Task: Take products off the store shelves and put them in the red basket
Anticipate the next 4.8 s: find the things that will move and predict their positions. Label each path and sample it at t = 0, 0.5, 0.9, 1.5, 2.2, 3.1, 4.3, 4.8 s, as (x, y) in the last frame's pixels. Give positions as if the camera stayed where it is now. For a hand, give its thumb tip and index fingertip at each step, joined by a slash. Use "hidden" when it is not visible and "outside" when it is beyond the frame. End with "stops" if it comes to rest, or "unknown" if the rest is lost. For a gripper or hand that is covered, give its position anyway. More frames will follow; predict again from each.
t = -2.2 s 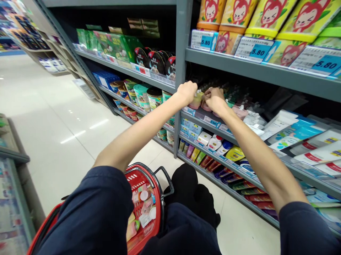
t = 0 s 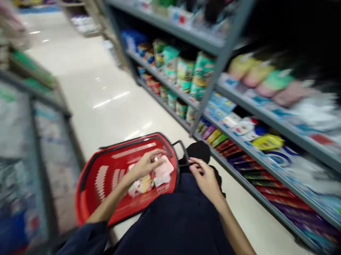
pink spout pouch: (164, 167) (272, 144) (308, 84) (291, 94) (288, 97) (293, 95) stops
left hand: (166, 158)/(165, 155) (271, 146)/(263, 137) unknown
right hand: (193, 167)/(189, 160) (287, 144)/(285, 138) outside/(326, 80) (304, 93)/(303, 92) (299, 96)/(302, 94) (331, 83)/(327, 84) (213, 182)/(214, 181) (217, 190)/(218, 190)

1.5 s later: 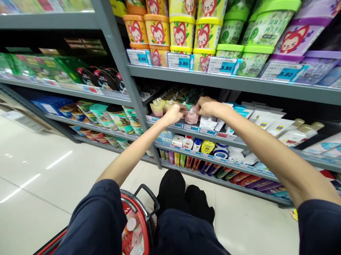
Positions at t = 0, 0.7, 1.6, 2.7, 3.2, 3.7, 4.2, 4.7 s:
green and pink spout pouch: hidden hidden hidden hidden hidden hidden (158, 207) (174, 150)
left hand: (187, 113)/(189, 114) (191, 114)/(189, 114) (185, 113)/(185, 113) (91, 232)/(91, 242) unknown
right hand: (197, 114)/(197, 113) (199, 114)/(199, 112) (200, 108)/(200, 108) (186, 210)/(189, 207) (193, 215)/(197, 213) (192, 219)/(195, 218) (173, 207)/(170, 195) (183, 144)/(188, 144)

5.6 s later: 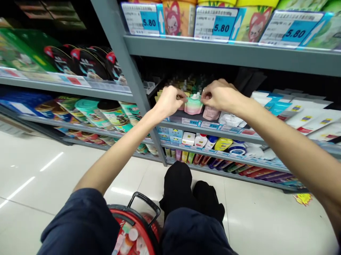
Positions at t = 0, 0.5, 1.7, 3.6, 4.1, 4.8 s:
pink spout pouch: hidden hidden hidden outside (183, 251) (204, 192)
left hand: (190, 98)/(186, 100) (190, 103)/(187, 105) (184, 103)/(183, 103) outside outside (200, 189)/(193, 180)
right hand: (203, 99)/(203, 100) (201, 103)/(203, 104) (205, 107)/(204, 106) (201, 220)/(201, 209) outside/(188, 236) (215, 189)/(211, 183)

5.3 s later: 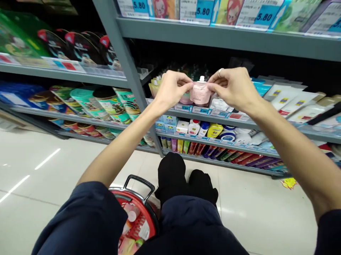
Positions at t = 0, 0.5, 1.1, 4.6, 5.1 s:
green and pink spout pouch: hidden hidden hidden (157, 203) (185, 133)
left hand: (198, 84)/(193, 86) (197, 93)/(194, 92) (198, 97)/(195, 96) (161, 197)/(157, 187) (181, 140)/(174, 131)
right hand: (202, 89)/(208, 88) (207, 92)/(208, 93) (208, 95)/(211, 96) (161, 198)/(160, 191) (196, 133)/(198, 131)

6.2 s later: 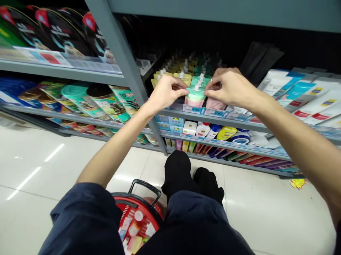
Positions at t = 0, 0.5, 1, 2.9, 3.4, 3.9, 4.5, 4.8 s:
yellow and pink spout pouch: hidden hidden hidden hidden (198, 225) (194, 210) (179, 135) (166, 85)
left hand: (191, 94)/(186, 89) (192, 96)/(187, 93) (179, 95)/(177, 96) unknown
right hand: (201, 94)/(206, 91) (202, 96)/(206, 93) (225, 88)/(222, 88) (209, 207)/(208, 201) (217, 242)/(195, 214) (206, 209)/(190, 206) (190, 128)/(195, 121) (167, 73)/(184, 75)

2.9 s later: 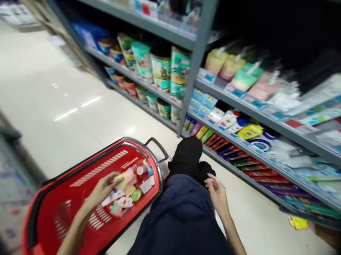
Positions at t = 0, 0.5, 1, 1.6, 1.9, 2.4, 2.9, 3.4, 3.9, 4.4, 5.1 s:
yellow and pink spout pouch: hidden (233, 157) (226, 153) (251, 85) (264, 38) (266, 35) (208, 138) (226, 93) (253, 47) (250, 54) (243, 66)
right hand: (212, 183)/(211, 180) (250, 168)/(227, 154) (241, 154)/(221, 152) (281, 70)/(272, 80) (285, 18)/(286, 33) (283, 28)/(283, 39) (216, 133)/(214, 140) (235, 93)/(235, 96) (263, 41)/(267, 42) (256, 50)/(263, 50) (259, 62)/(257, 62)

